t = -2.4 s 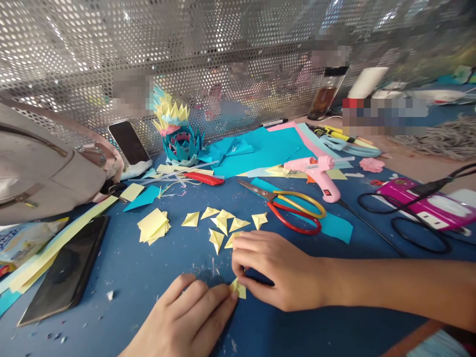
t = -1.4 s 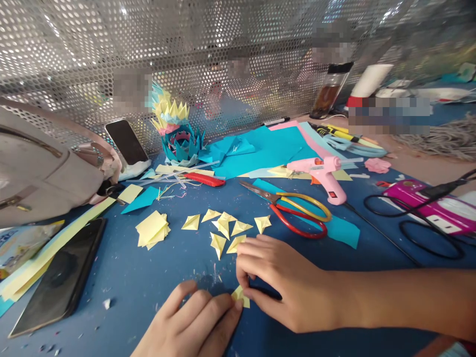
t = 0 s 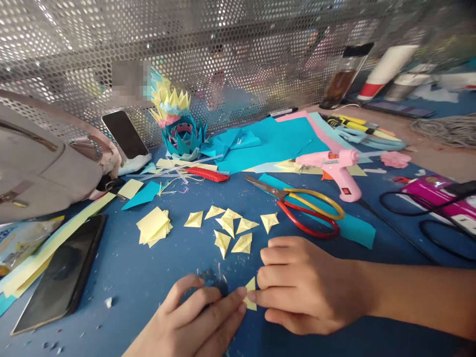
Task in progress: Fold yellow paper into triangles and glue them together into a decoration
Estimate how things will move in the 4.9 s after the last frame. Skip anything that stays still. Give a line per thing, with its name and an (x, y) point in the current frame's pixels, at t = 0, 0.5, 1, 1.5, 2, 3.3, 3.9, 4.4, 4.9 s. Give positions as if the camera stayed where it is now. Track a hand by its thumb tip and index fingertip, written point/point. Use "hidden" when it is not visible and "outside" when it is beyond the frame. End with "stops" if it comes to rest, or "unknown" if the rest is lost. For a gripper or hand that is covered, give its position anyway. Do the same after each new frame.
small folded yellow paper triangle: (250, 295) (247, 296) (248, 293) (224, 278) (181, 216) (185, 241) stops
left hand: (225, 330)/(248, 306) (224, 312)/(247, 308) (248, 295)/(249, 304) (235, 287)/(233, 268) (192, 220)/(190, 217) (183, 239)/(188, 243) (194, 219)/(208, 215) (206, 212)/(235, 214) (201, 229)/(228, 234)
right hand: (266, 315)/(253, 302) (279, 293)/(267, 298) (312, 285)/(293, 304) (309, 290)/(295, 312) (302, 279)/(296, 311) (287, 262)/(289, 298) (288, 266)/(291, 303) (297, 246)/(297, 291) (299, 252)/(297, 295)

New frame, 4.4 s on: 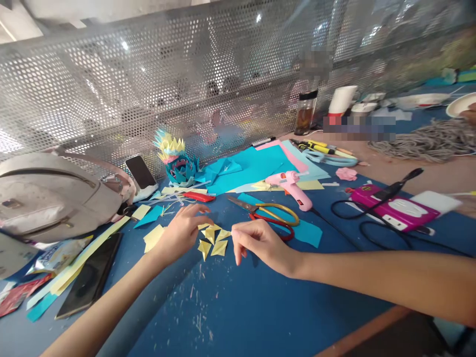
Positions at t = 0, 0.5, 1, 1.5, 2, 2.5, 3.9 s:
small folded yellow paper triangle: (219, 248) (219, 248) (219, 248) (220, 249) (225, 268) stops
left hand: (191, 223)/(214, 224) (186, 234)/(207, 238) (175, 252)/(197, 256) (209, 252)/(225, 247) (202, 273)/(226, 260) (157, 238)/(165, 234) (169, 247)/(172, 238)
right hand: (230, 232)/(239, 267) (230, 235)/(239, 269) (229, 235)/(238, 268) (235, 216)/(241, 243) (230, 222)/(224, 229) (235, 208)/(231, 214) (225, 224)/(213, 220)

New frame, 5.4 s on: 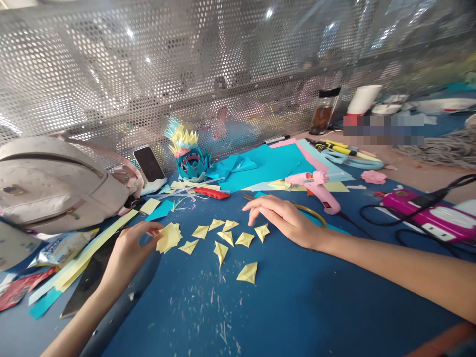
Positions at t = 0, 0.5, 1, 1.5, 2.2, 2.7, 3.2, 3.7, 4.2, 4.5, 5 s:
small folded yellow paper triangle: (248, 273) (248, 273) (248, 250) stops
yellow paper square: (167, 236) (161, 229) (213, 265) (246, 300) (250, 297) (250, 297) (246, 298) (247, 297) (242, 301) (247, 301) (246, 299)
left hand: (163, 233)/(163, 230) (151, 224)/(150, 225) (210, 259)/(206, 253) (239, 288)/(240, 288) (230, 315)/(244, 306) (230, 310)/(242, 309) (230, 301)/(237, 307) (229, 307)/(230, 316) (228, 320)/(239, 315) (226, 334)/(243, 312) (240, 307)/(236, 295)
right hand: (259, 208)/(245, 212) (265, 240)/(258, 245) (253, 293)/(237, 291) (249, 284)/(258, 284) (260, 311)/(259, 298) (258, 310)/(257, 297) (255, 322)/(240, 294) (269, 314)/(251, 284) (246, 334)/(230, 299) (263, 312)/(248, 290) (248, 313)/(249, 284)

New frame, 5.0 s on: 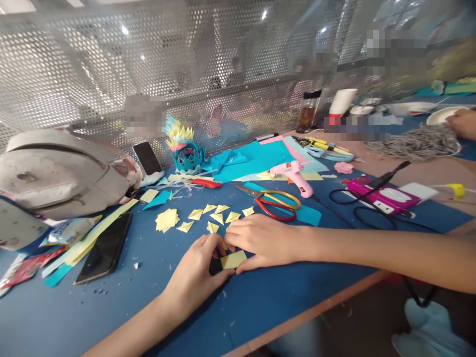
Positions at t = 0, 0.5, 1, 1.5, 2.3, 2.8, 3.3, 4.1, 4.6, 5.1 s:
left hand: (229, 267)/(225, 257) (225, 259)/(226, 257) (230, 248)/(226, 249) (234, 248)/(228, 241) (221, 264)/(234, 258) (224, 269)/(235, 263) (222, 265)/(233, 266) (226, 266)/(235, 264) (219, 272)/(230, 261) (220, 278)/(231, 265)
right hand: (235, 269)/(236, 250) (233, 252)/(243, 254) (233, 255)/(233, 257) (224, 247)/(244, 243) (240, 258)/(240, 253) (240, 257)/(242, 252) (237, 255)/(233, 251) (234, 261)/(234, 252) (235, 273)/(220, 257) (236, 277)/(225, 258)

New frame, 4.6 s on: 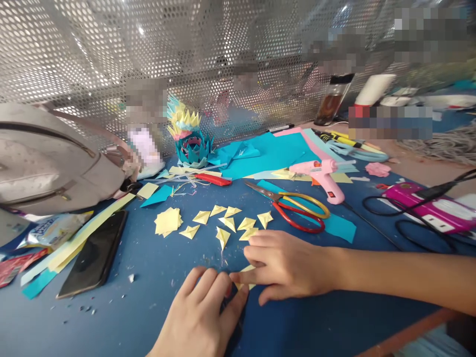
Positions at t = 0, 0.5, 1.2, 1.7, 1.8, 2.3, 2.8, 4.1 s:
yellow paper square: (246, 278) (247, 280) (250, 279) (248, 276) (244, 269) (252, 275) (258, 283) (257, 282)
left hand: (236, 306)/(246, 285) (239, 318)/(249, 292) (239, 296)/(243, 280) (237, 273)/(240, 278) (228, 266)/(236, 275) (232, 250)/(233, 237) (259, 277)/(248, 273) (251, 293)/(262, 292)
right hand: (257, 308)/(233, 278) (262, 319)/(239, 279) (259, 293)/(253, 264) (249, 266)/(251, 272) (251, 265)/(250, 271) (257, 277)/(251, 251) (254, 272)/(257, 265) (272, 273)/(262, 278)

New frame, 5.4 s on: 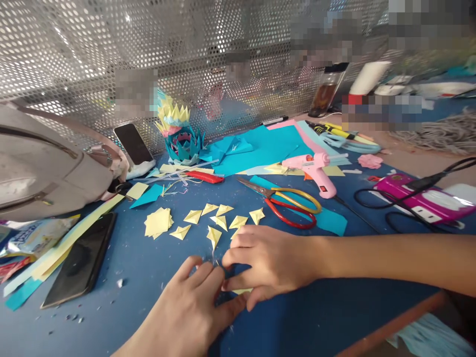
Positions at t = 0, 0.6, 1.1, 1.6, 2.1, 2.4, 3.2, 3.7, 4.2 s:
yellow paper square: (241, 289) (244, 285) (240, 289) (239, 276) (242, 283) stops
left hand: (233, 302)/(249, 293) (224, 313)/(253, 298) (235, 276)/(227, 269) (225, 270)/(219, 280) (224, 271)/(238, 280) (230, 277)/(242, 283) (227, 291)/(244, 289) (226, 304)/(250, 289) (206, 314)/(247, 299)
right hand: (240, 313)/(226, 287) (269, 283)/(257, 267) (234, 275)/(239, 273) (254, 269)/(267, 271) (253, 271)/(245, 275) (254, 274)/(243, 277) (252, 272)/(246, 277) (240, 294)/(228, 276) (267, 290)/(246, 269)

